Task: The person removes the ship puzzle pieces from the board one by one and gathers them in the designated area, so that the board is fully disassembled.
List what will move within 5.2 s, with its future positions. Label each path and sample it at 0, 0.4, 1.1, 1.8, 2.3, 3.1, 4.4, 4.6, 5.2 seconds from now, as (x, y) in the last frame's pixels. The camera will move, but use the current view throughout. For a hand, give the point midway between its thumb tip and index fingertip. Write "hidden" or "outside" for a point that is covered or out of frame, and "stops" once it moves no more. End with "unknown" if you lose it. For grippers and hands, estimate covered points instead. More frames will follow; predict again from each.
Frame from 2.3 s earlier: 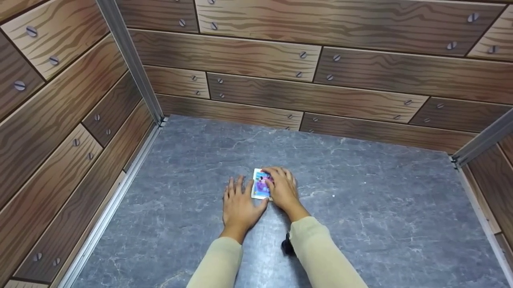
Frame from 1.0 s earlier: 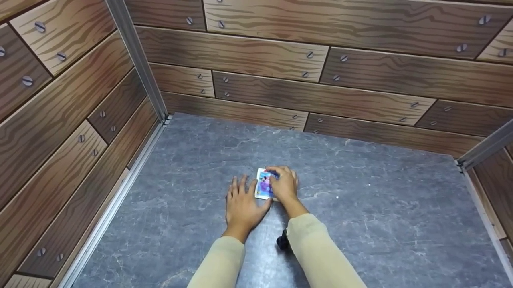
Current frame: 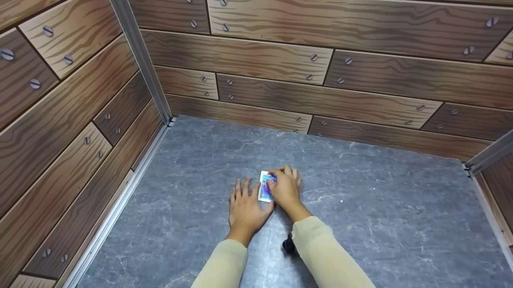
blue and white puzzle piece with red mark: (267, 177) (267, 177) (268, 176) (274, 179) (304, 184) (321, 189) stops
right hand: (275, 179) (276, 180) (277, 179) (285, 181) (313, 186) (330, 191) (330, 191) (330, 191) (315, 181)

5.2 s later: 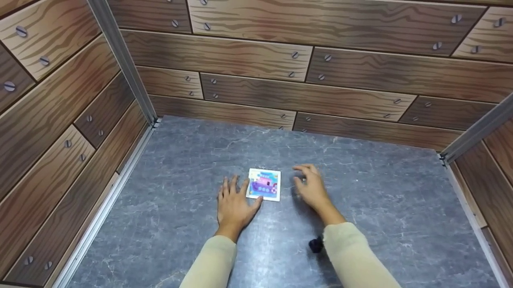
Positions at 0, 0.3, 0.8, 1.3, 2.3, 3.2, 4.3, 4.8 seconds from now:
right hand: (300, 176) (278, 176) (269, 180) (268, 180) (268, 180) (270, 177) stops

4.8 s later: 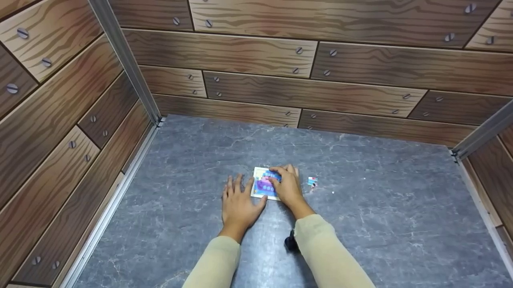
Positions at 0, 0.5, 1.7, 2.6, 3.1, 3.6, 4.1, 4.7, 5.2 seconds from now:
blue and pink puzzle piece: (269, 174) (271, 173) (289, 177) (334, 185) stops
right hand: (277, 176) (276, 175) (294, 179) (339, 187) (337, 187) (336, 187) (336, 186) (348, 178) (328, 175)

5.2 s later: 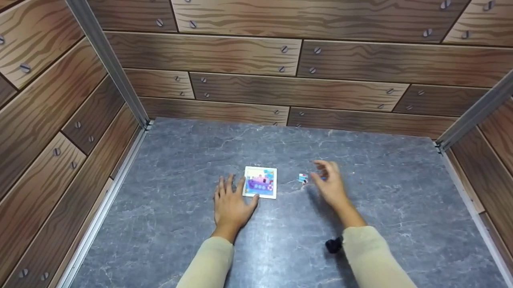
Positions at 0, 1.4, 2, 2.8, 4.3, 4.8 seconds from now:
blue puzzle piece with yellow corner: (269, 174) (269, 174) (272, 174) (272, 174) (339, 181) (345, 183)
right hand: (319, 171) (276, 177) (277, 177) (279, 176) (345, 184) (350, 186)

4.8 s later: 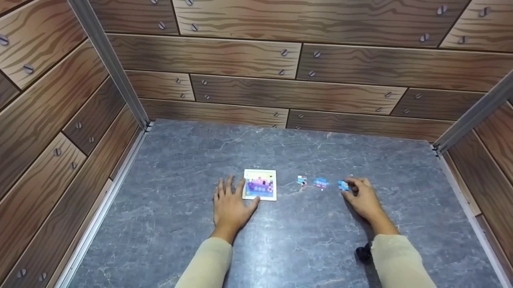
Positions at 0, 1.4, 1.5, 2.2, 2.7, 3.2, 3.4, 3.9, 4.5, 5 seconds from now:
right hand: (348, 188) (348, 185) (349, 185) (345, 175) (305, 179) (271, 181) (268, 181) (264, 184) stops

